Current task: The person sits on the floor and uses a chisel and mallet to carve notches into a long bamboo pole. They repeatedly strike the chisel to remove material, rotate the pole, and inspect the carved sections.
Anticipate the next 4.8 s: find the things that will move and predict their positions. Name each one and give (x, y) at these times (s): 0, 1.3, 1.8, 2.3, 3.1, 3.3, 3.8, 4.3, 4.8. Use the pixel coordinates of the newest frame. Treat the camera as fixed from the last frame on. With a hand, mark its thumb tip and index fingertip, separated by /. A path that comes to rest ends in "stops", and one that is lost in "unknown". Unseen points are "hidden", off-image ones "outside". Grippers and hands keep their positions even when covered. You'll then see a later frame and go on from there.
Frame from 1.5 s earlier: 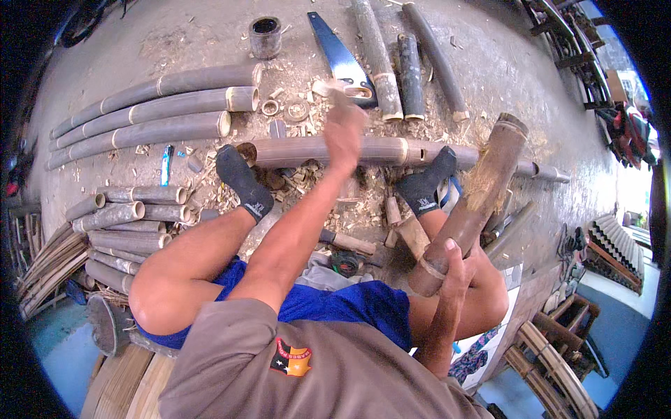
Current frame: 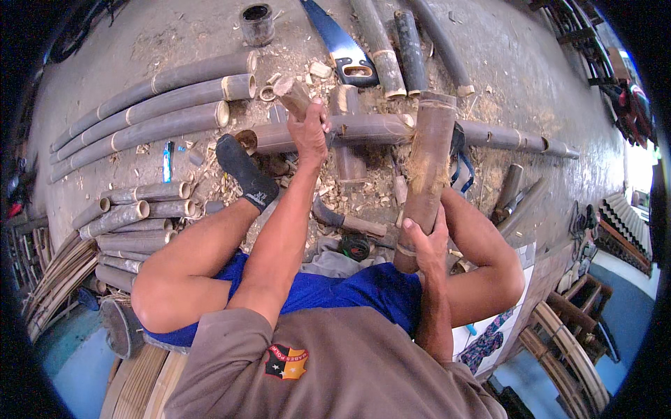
wooden-handled chisel: (298, 103) (301, 101) (306, 96) (323, 93) (315, 96) (365, 111) (401, 121) (396, 112) (358, 89)
frayed bamboo mallet: (427, 176) (409, 166) (426, 92) (387, 70) (319, 43) (377, 56) (487, 162) (478, 148) (507, 46)
left hand: (317, 100)/(316, 105) (321, 97)/(319, 106) (325, 96)/(322, 103) (344, 100)/(338, 101) (332, 100)/(332, 103) (381, 115)/(374, 105) (405, 134)/(389, 112) (403, 126)/(384, 107) (373, 93)/(359, 90)
right hand: (408, 222)/(428, 197) (396, 215)/(423, 185) (412, 161)/(448, 119) (379, 13)/outside (381, 100)/(378, 47) (414, 130)/(427, 73) (464, 211)/(486, 189) (458, 204)/(482, 177) (474, 116)/(509, 95)

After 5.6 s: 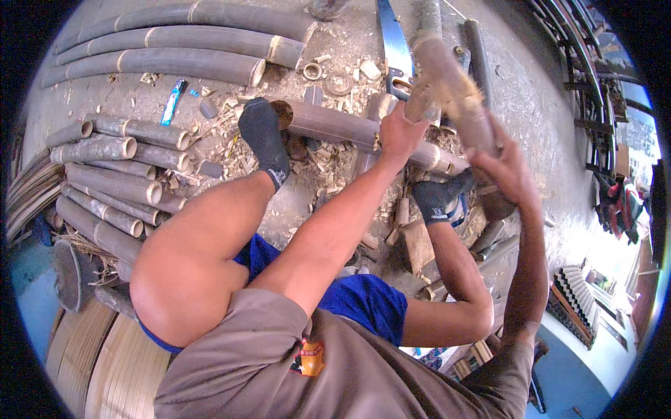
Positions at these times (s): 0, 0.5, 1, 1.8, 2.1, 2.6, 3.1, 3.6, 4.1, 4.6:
wooden-handled chisel: (417, 108) (405, 95) (408, 75) (313, 76) (459, 143) (375, 203) (357, 179) (370, 179) (353, 180) (367, 154)
frayed bamboo mallet: (463, 107) (499, 161) (482, 201) (409, 222) (366, 236) (369, 227) stops
left hand: (427, 119)/(411, 111) (414, 109)/(403, 110) (429, 95)/(420, 97) (334, 68)/(337, 74) (474, 168)/(464, 145) (333, 145)/(351, 109) (323, 143)/(337, 111) stops
right hand: (479, 144)/(496, 112) (489, 199)/(502, 171) (468, 232)/(473, 211) (402, 267)/(427, 227) (382, 243)/(394, 223) (384, 179)/(380, 174) (362, 156)/(363, 159) (372, 158)/(372, 166) (361, 150)/(355, 157) (364, 154)/(364, 163)

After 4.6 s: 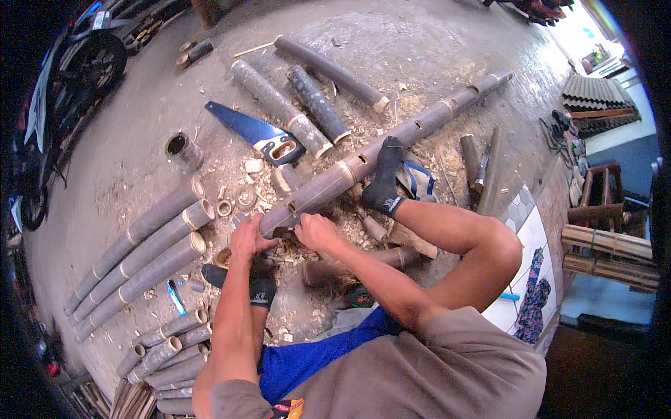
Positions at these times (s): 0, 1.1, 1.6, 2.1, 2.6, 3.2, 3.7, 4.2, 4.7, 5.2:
wooden-handled chisel: (301, 225) (333, 237) hidden hidden hidden hidden hidden hidden hidden hidden
long notched bamboo pole: (346, 173) (365, 145) (389, 127) (388, 178) (383, 187) (398, 195) (349, 200) (327, 222) (254, 218) (302, 105)
left hand: (277, 244)/(260, 219) (220, 234)/(211, 197) (65, 333)/(48, 341) unknown
right hand: (298, 229)/(308, 231) (332, 248)/(344, 239) (389, 143)/(351, 140) (367, 182)/(310, 163) (352, 193)/(308, 176) (392, 159)/(327, 143) (369, 163)/(327, 155) (342, 180)/(310, 173) (386, 161)/(348, 130) (350, 99)/(336, 64)

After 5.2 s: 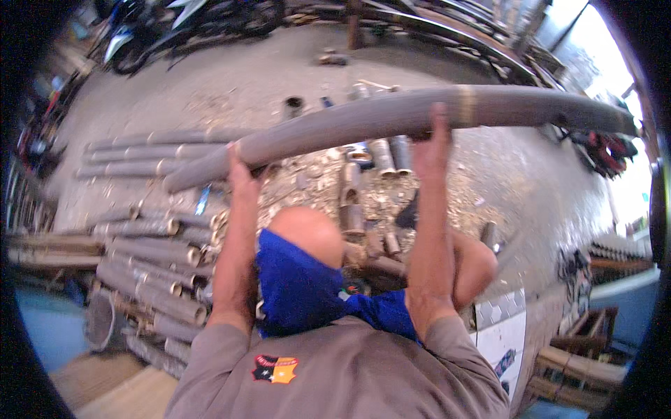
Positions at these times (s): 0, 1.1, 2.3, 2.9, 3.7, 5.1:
long notched bamboo pole: (409, 111) (417, 142) (396, 155) (393, 119) (209, 81) (209, 195)
left hand: (228, 144)/(247, 144) (225, 166)/(240, 167) (213, 175)/(218, 178) (280, 169)/(269, 129) outside (216, 192)/(206, 207)
right hand: (435, 111)/(434, 102) (408, 154)/(408, 151) (404, 162)/(400, 154) (450, 116)/(439, 107) (316, 200)/(330, 162) (392, 184)/(391, 187)

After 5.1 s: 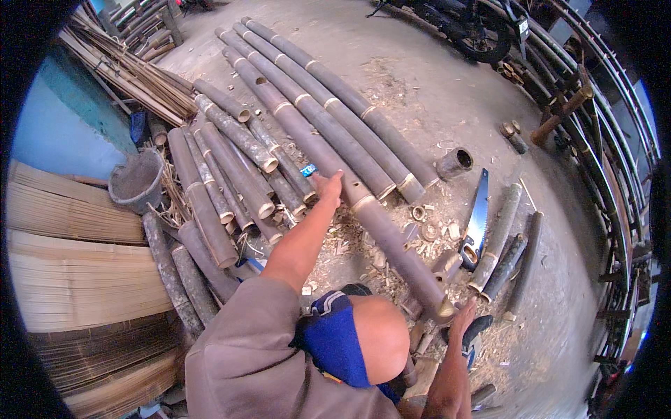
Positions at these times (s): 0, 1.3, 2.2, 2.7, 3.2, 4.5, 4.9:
frayed bamboo mallet: (414, 309) (414, 309) (414, 309) (414, 309) (414, 309) (414, 309) (426, 360)
long notched bamboo pole: (330, 162) (367, 187) stops
left hand: (340, 171)/(319, 171) outside (302, 395)/(311, 346) (335, 377)/(351, 354) (325, 359)/(333, 343) (314, 313)/(335, 292) (340, 254)/(348, 241)
right hand: (473, 299)/(469, 298) (446, 394)/(451, 378) (382, 413)/(382, 417) (432, 401)/(432, 399) (452, 400)/(463, 398) (393, 403)/(405, 395) (388, 416)/(400, 407)

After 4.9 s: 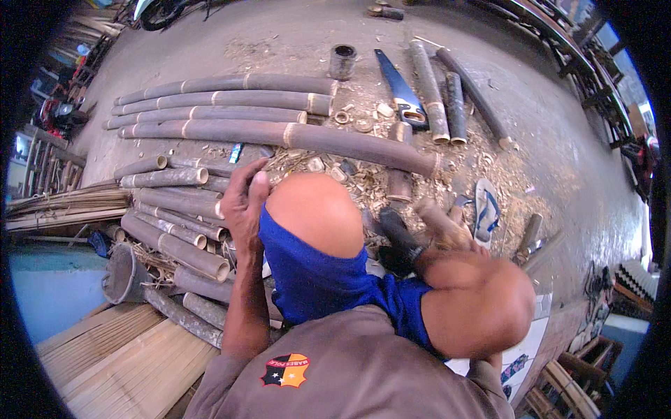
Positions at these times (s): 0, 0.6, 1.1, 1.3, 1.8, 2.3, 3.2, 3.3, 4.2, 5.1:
frayed bamboo mallet: (446, 226) (494, 219) (510, 233) stops
short pale mottled bamboo piece: (430, 89) (430, 89) (430, 89) (430, 89) (430, 89) (430, 89) (430, 89) (428, 90) (431, 95) (337, 88)
white flip-flop with blue straps: (485, 209) (485, 209) (485, 209) (499, 210) (503, 213) (494, 209) stops
spare chisel with short wooden handle: (437, 216) (437, 216) (465, 207) (481, 210) (477, 222) stops
left hand: (258, 176)/(261, 165) (310, 190)/(309, 179) (404, 255)/(406, 240) (394, 249)/(395, 234) (333, 244)/(329, 228) (300, 236)/(294, 221) (314, 160)/(323, 129) (314, 161)/(323, 128) (330, 152)/(322, 128) (328, 57)/(341, 68)
right hand: (421, 282)/(428, 266) (443, 265)/(448, 250) (397, 267)/(400, 240) (398, 271)/(400, 242) (370, 289)/(374, 255) (359, 297)/(364, 261) (434, 148)/(450, 144) (431, 145)/(448, 141) (426, 124)/(427, 134) (395, 150)/(407, 120)

